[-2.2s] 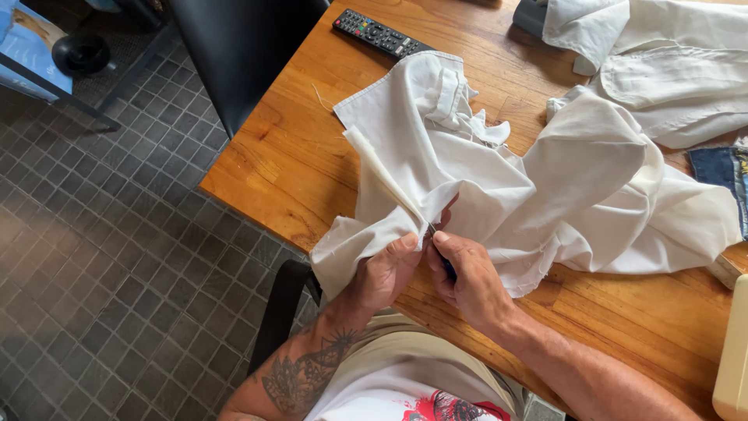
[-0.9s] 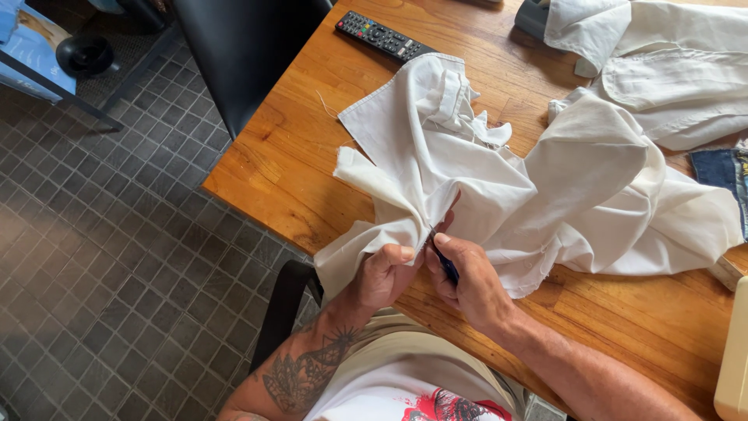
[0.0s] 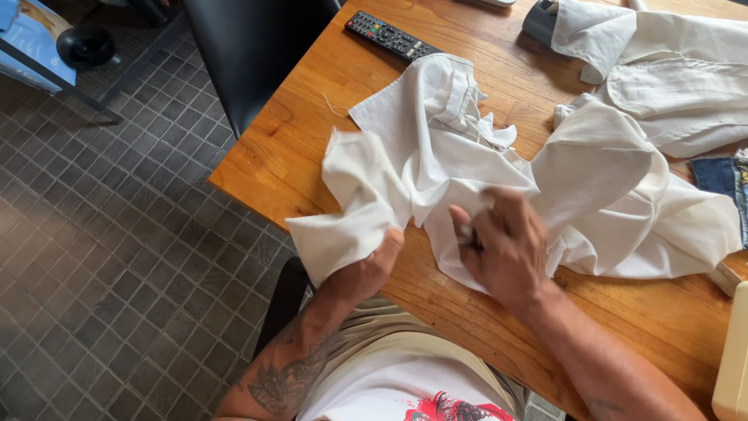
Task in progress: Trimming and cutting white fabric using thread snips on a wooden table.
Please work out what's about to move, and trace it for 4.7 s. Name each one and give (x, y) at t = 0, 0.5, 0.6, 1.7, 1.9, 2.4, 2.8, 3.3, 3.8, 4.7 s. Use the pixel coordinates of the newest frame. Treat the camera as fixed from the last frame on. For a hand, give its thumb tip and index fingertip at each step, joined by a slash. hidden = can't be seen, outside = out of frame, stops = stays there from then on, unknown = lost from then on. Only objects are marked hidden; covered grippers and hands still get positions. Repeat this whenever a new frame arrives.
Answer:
large white fabric garment: (489, 178) (471, 178) (482, 180) (484, 175) (482, 172) (491, 178) (496, 183) (501, 188) (507, 188) (509, 190)
dark blue thread snips: (467, 234) (490, 224) (507, 222) (515, 226) (503, 228) (482, 245) (436, 231) (444, 250) (445, 242) (444, 239)
left hand: (381, 223)/(385, 223) (423, 292)/(415, 250) (455, 303)/(454, 303) (420, 207)/(424, 203) (417, 205)/(428, 209) (415, 207)/(441, 190) (414, 215)/(445, 206) (407, 204)/(417, 234) (417, 204)/(431, 231) (422, 209)/(434, 235)
right hand: (461, 212)/(484, 237) (487, 208)/(488, 215) (504, 204)/(507, 223) (502, 195)/(513, 231) (496, 214)/(502, 225) (473, 235)/(466, 232) (444, 234)/(442, 263) (445, 233)/(425, 259) (447, 228)/(435, 256) (447, 229)/(441, 254)

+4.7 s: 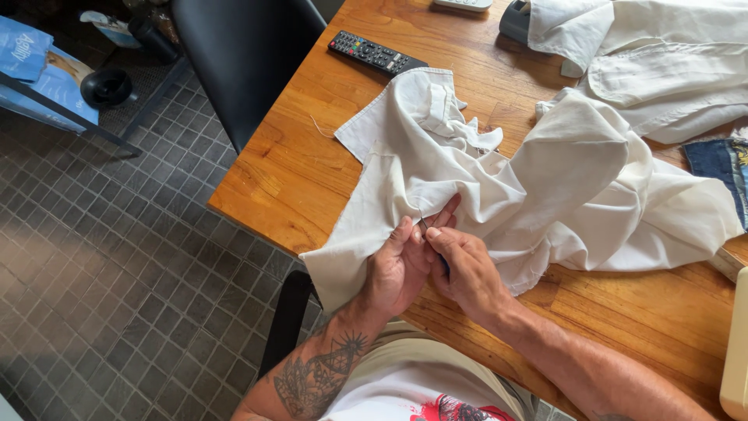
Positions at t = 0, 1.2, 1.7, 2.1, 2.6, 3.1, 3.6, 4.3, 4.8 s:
dark blue thread snips: (434, 243) (467, 214) (470, 219) (451, 224) (439, 244) stops
left hand: (408, 216)/(420, 241) (413, 235)/(412, 210) (405, 217)/(419, 231) (414, 213)/(431, 194) (408, 207)/(441, 218) (410, 216)/(447, 206) (416, 220)/(444, 203) stops
right hand: (435, 234)/(432, 259) (453, 208)/(473, 229) (458, 208)/(463, 212) (440, 228)/(434, 229) (441, 228)/(427, 253) (437, 234)/(431, 262) stops

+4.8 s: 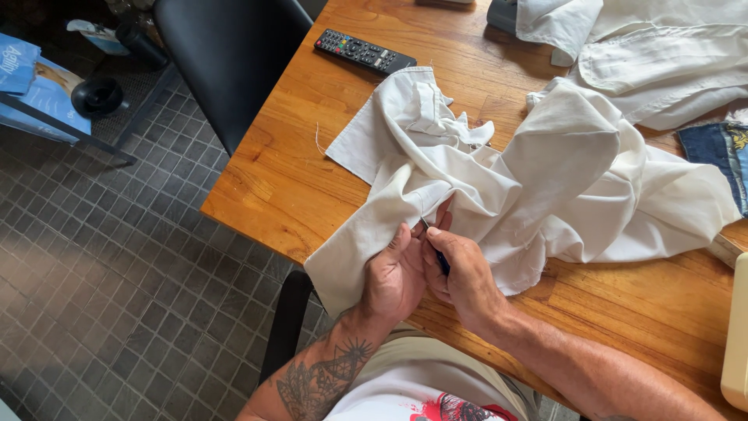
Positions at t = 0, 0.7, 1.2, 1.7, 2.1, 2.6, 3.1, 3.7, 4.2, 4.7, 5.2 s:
large white fabric garment: (483, 185) (482, 186) (483, 186) (483, 186) (478, 176) (465, 180) (460, 182) (445, 175) (448, 179) (436, 178) (443, 181)
dark blue thread snips: (436, 248) (436, 250) (437, 251) (436, 254) (464, 227) (453, 229) (473, 234) (434, 252) (409, 243) (423, 249) (425, 251)
left hand: (405, 221)/(435, 197) (402, 231)/(429, 228) (398, 235)/(425, 236) (394, 225)/(435, 236) (395, 242)/(423, 209) (321, 215)/(366, 196) (393, 222)/(419, 252) (377, 216)/(407, 214) (388, 221)/(428, 209) (397, 201)/(417, 227) (404, 207)/(422, 224)
right hand: (433, 233)/(429, 261) (433, 234)/(428, 263) (434, 234)/(428, 264) (431, 239)/(427, 266) (455, 221)/(460, 220) (457, 224)/(463, 225) (464, 225)/(476, 226) (437, 244)/(428, 267) (411, 231)/(422, 274) (424, 233)/(418, 262) (425, 232)/(420, 262)

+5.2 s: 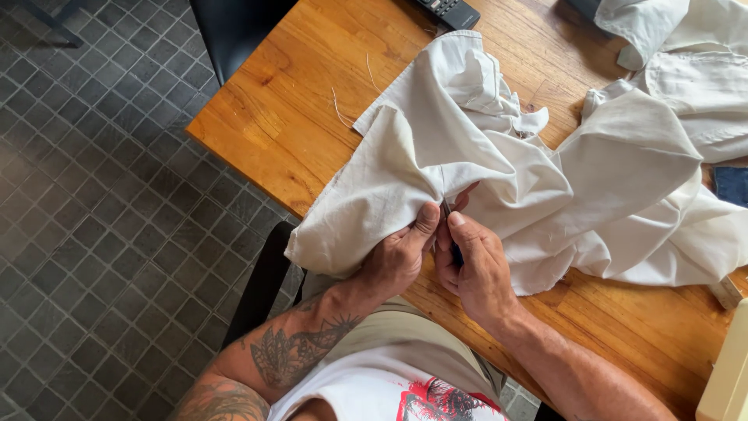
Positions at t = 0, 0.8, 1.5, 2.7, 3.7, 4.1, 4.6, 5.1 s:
large white fabric garment: (508, 170) (509, 171) (508, 171) (512, 174) (515, 159) (573, 135) (587, 128) (585, 128)
dark blue thread snips: (452, 236) (453, 237) (455, 236) (455, 238) (547, 196) (630, 180) (603, 163) (539, 173)
left hand: (457, 188)/(468, 210) (473, 204)/(476, 208) (468, 209)/(471, 196) (462, 201)/(482, 201) (446, 209)/(477, 224) (538, 118)/(533, 167) (542, 99)/(580, 127) (543, 134)/(562, 140)
right hand: (457, 216)/(443, 246) (460, 217)/(444, 247) (462, 216)/(445, 246) (459, 221)/(445, 252) (534, 177)/(521, 207) (609, 157)/(584, 192) (588, 145)/(573, 170) (553, 160)/(514, 184)

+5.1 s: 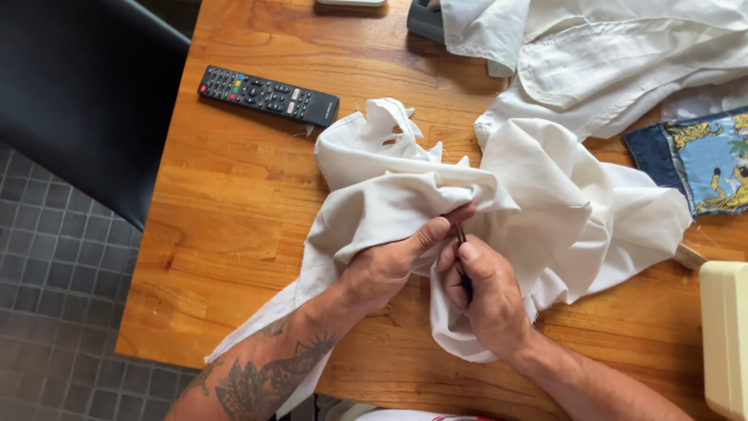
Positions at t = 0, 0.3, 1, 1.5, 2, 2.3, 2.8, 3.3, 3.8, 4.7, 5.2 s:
large white fabric garment: (485, 193) (489, 196) (487, 195) (489, 198) (486, 193) (481, 191) (477, 184) (490, 191) (488, 191) (489, 192) (502, 198)
dark blue thread snips: (463, 260) (461, 267) (450, 260) (448, 259) (449, 252) stops
left hand: (447, 222)/(471, 204) (440, 214)/(464, 204) (412, 216)/(445, 207) (424, 211)/(465, 212) (413, 222)/(434, 257) (401, 212)/(418, 245) (368, 223)/(381, 251) (411, 219)/(429, 260) (415, 216)/(433, 259) (420, 216)/(436, 254) (429, 206)/(442, 253)
right hand: (469, 246)/(446, 274) (467, 249)/(441, 279) (457, 245)/(428, 275) (454, 242)/(431, 271) (454, 235)/(433, 268) (454, 235)/(432, 267) (455, 234)/(438, 266) (459, 233)/(434, 266) (456, 233)/(432, 263) stops

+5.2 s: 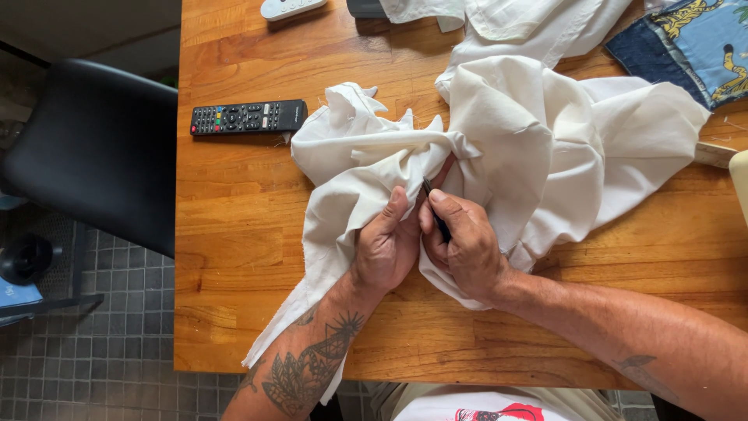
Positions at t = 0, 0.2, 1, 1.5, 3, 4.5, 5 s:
large white fabric garment: (463, 146) (464, 146) (462, 145) (463, 146) (442, 197) (455, 208) (465, 201)
dark blue thread snips: (436, 212) (436, 211) (435, 212) (437, 216) (477, 252) (451, 309) (453, 300)
left hand: (395, 174)/(417, 216) (400, 188)/(418, 222) (388, 179)/(430, 181) (386, 187)/(430, 169) (397, 268)/(420, 260) (406, 290)/(451, 244) (414, 283)/(464, 254)
right hand: (437, 193)/(421, 228) (439, 193)/(424, 227) (437, 194)/(424, 227) (437, 196)/(425, 231) (456, 238)/(443, 234) (452, 297)/(456, 332) (454, 294)/(462, 330)

